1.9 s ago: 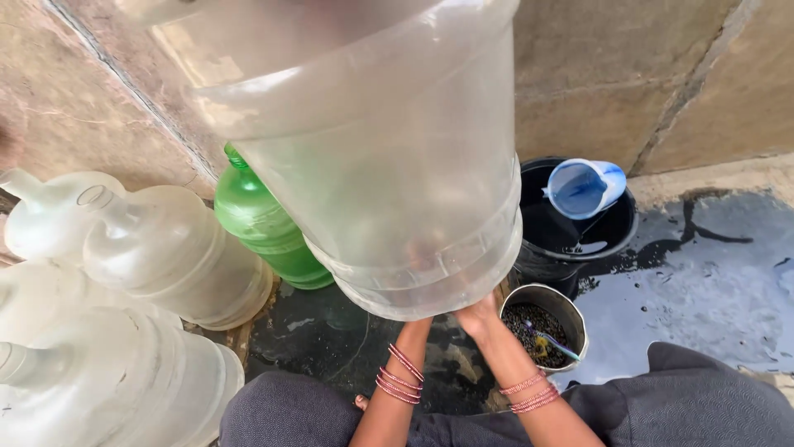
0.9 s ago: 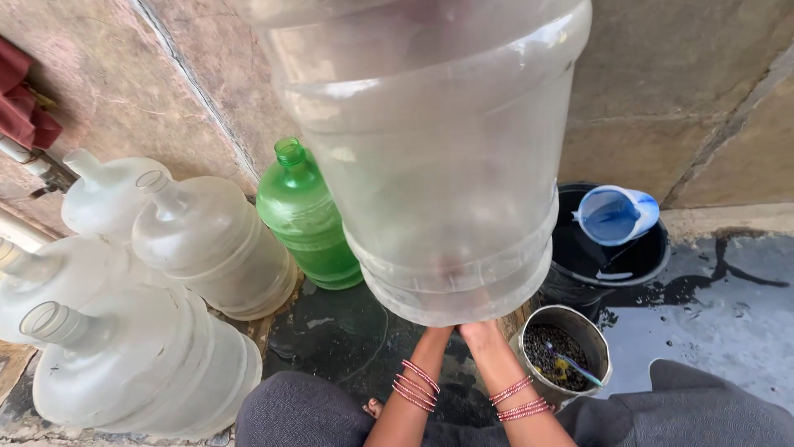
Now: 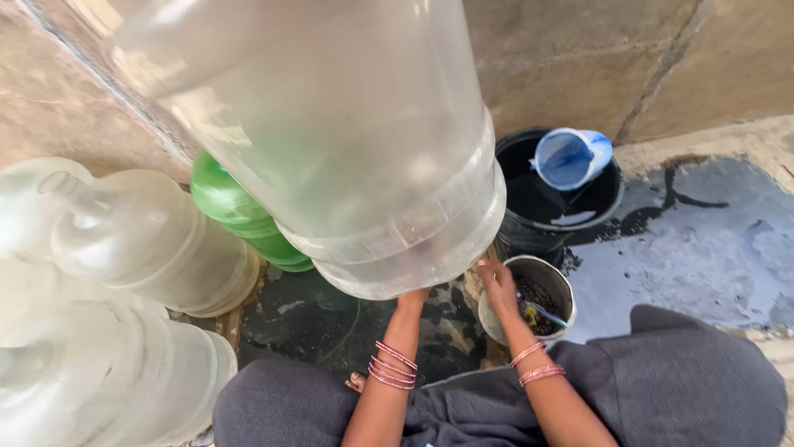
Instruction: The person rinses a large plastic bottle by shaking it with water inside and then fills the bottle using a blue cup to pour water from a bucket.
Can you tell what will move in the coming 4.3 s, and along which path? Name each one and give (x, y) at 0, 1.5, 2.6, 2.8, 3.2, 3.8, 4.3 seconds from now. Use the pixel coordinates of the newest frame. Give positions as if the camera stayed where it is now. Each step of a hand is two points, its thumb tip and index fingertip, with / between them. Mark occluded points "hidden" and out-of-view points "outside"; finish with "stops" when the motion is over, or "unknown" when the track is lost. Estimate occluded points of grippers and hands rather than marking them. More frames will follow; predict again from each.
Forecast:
large clear plastic bottle: (347, 124) (401, 89) (379, 173) (393, 190) (386, 255) (376, 226) (368, 239)
blue and white plastic cup: (572, 158) (572, 158) (572, 158) (572, 158) (572, 158) (542, 154) (524, 166)
right hand: (477, 259)/(476, 255) (437, 244)/(423, 238) (539, 260)/(523, 272) (550, 264)/(525, 276) (528, 246)/(532, 249) (569, 156)/(573, 136) (561, 167)/(566, 158)

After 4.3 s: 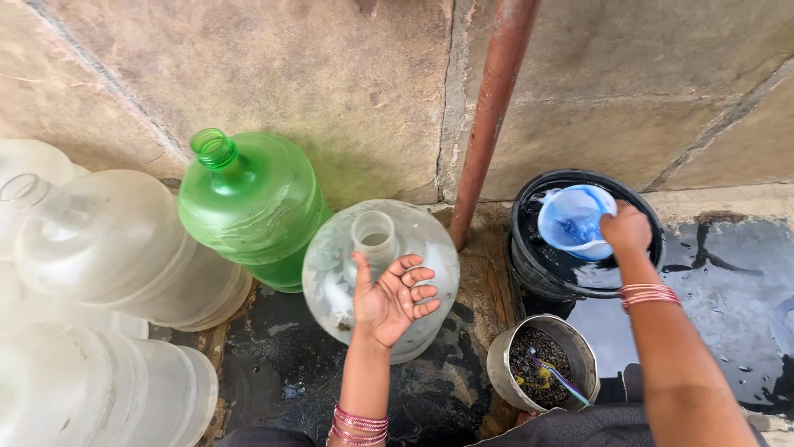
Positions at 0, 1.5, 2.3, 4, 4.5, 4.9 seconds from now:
large clear plastic bottle: (381, 279) (381, 279) (381, 279) (485, 229) (435, 217) (421, 247)
blue and white plastic cup: (578, 221) (339, 169) (317, 170) hidden (604, 295) (604, 295)
left hand: (354, 255)/(414, 263) (358, 238)/(366, 223) (358, 240)/(365, 225) (278, 259)/(300, 267) (212, 286)/(211, 228) (263, 259)/(205, 228)
right hand: (607, 212)/(614, 202) (429, 117)/(413, 83) (409, 117)/(384, 81) (665, 140)/(666, 156) (692, 229)/(666, 221) (645, 236)/(603, 254)

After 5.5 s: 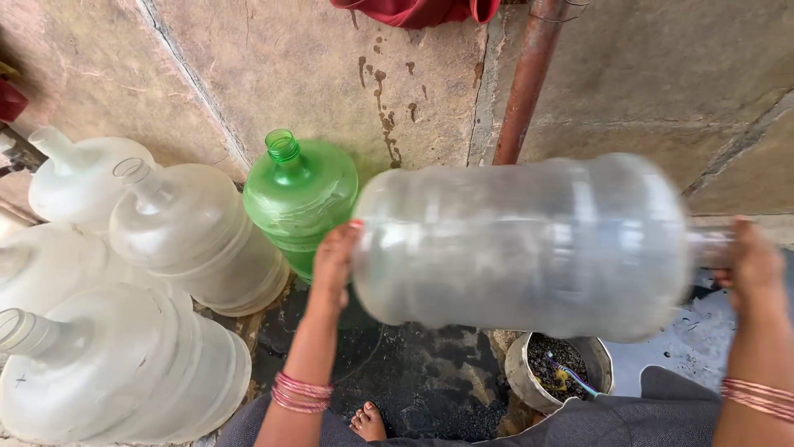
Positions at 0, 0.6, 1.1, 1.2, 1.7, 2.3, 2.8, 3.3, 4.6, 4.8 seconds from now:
large clear plastic bottle: (521, 246) (468, 231) (469, 221) (488, 245) (488, 192) (450, 158) (536, 115) (474, 111) (451, 133) (465, 139)
left hand: (356, 228)/(359, 222) (359, 309)/(380, 286) (377, 301)/(400, 290) (394, 292)/(421, 282) (301, 250)/(281, 159) (408, 125)/(325, 17) (411, 321)/(325, 203) (491, 249)/(468, 227) (448, 261)/(441, 242) (445, 257)/(438, 239)
right hand: (729, 218)/(708, 240) (516, 158)/(536, 149) (464, 92)/(497, 87) (464, 83)/(509, 80) (697, 216)/(681, 227) (531, 241)/(510, 236) (496, 244)/(476, 235) (492, 243)/(480, 232) (463, 256)/(450, 246) (464, 256)/(451, 246)

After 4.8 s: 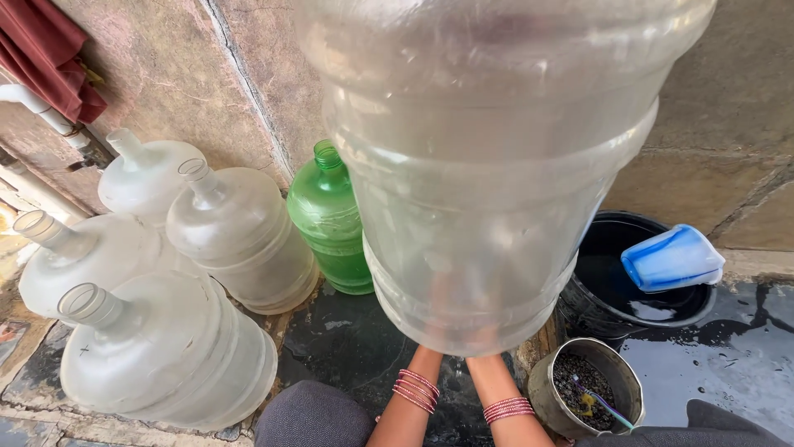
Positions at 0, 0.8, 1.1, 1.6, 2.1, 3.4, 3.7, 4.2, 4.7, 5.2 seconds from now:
large clear plastic bottle: (486, 168) (512, 168) (469, 145) (445, 175) (422, 182) (441, 193) (496, 184) (493, 199) (518, 94) (511, 169)
left hand: (465, 278)/(458, 261) (465, 274)/(459, 261) (460, 271)/(452, 260) (456, 265)/(450, 254) (457, 266)/(451, 254) (461, 259)/(453, 248) (457, 267)/(457, 256) (463, 292)/(476, 291) (451, 294)/(463, 289) (461, 301)/(476, 305)
right hand: (483, 278)/(470, 269) (482, 284)/(469, 275) (476, 279)/(463, 271) (481, 281)/(463, 267) (487, 287)/(471, 275) (536, 319)/(542, 305) (467, 272)/(478, 254) (466, 255)/(479, 237) (482, 252)/(498, 232) (483, 289)/(497, 268)

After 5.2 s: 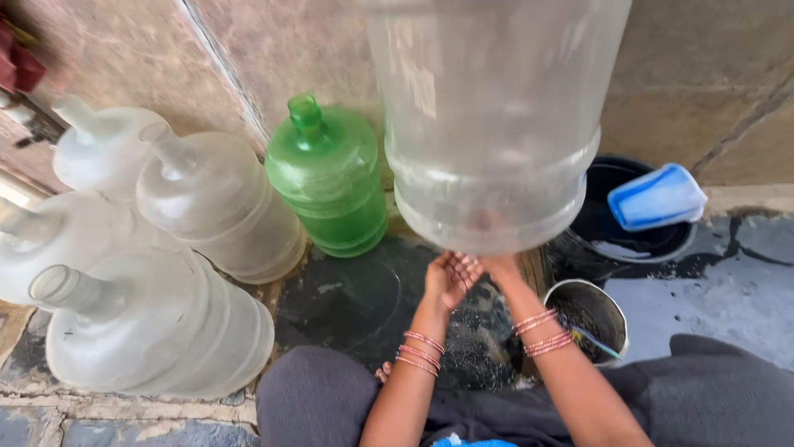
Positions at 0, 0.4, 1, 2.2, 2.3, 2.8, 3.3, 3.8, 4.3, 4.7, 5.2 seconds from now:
large clear plastic bottle: (494, 106) (513, 115) (436, 141) (461, 235) (443, 239) (441, 248) stops
blue and white plastic cup: (656, 197) (656, 197) (656, 197) (656, 197) (656, 197) (623, 194) (634, 187) (548, 89) (468, 104) (485, 98) (459, 95)
left hand: (449, 248)/(465, 251) (485, 260)/(485, 244) (530, 298)/(548, 280) (457, 230)/(430, 221) (457, 233)/(424, 194) (452, 251)/(422, 190) (449, 245)/(425, 184) (442, 226)/(419, 177) (449, 226)/(422, 178) (440, 226)/(378, 191) (463, 221)/(432, 181)
right hand: (471, 234)/(485, 212) (499, 230)/(506, 213) (528, 243)/(539, 218) (468, 200)/(466, 171) (497, 170)/(494, 141) (644, 185)/(653, 192) (624, 191)/(640, 186) (553, 156)/(545, 144) (488, 165)/(482, 149) (503, 155)/(495, 142) (489, 153)/(481, 142)

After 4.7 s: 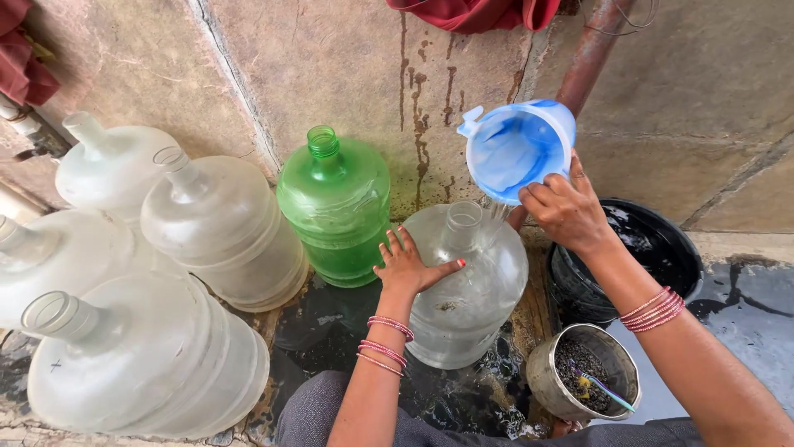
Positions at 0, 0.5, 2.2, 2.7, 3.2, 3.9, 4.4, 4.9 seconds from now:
large clear plastic bottle: (459, 283) (459, 283) (508, 200) (493, 212) (479, 201) (596, 215) (525, 200) (527, 195)
blue and white plastic cup: (520, 150) (496, 146) (660, 244) (660, 244) (660, 244) (660, 244) (660, 244) hidden
left hand: (463, 266)/(400, 227) (485, 262)/(454, 221) (359, 274)/(385, 263) (404, 293)/(426, 279) (389, 306)/(409, 288) (392, 292)/(439, 284) (405, 301)/(423, 284) (347, 271)/(338, 238)

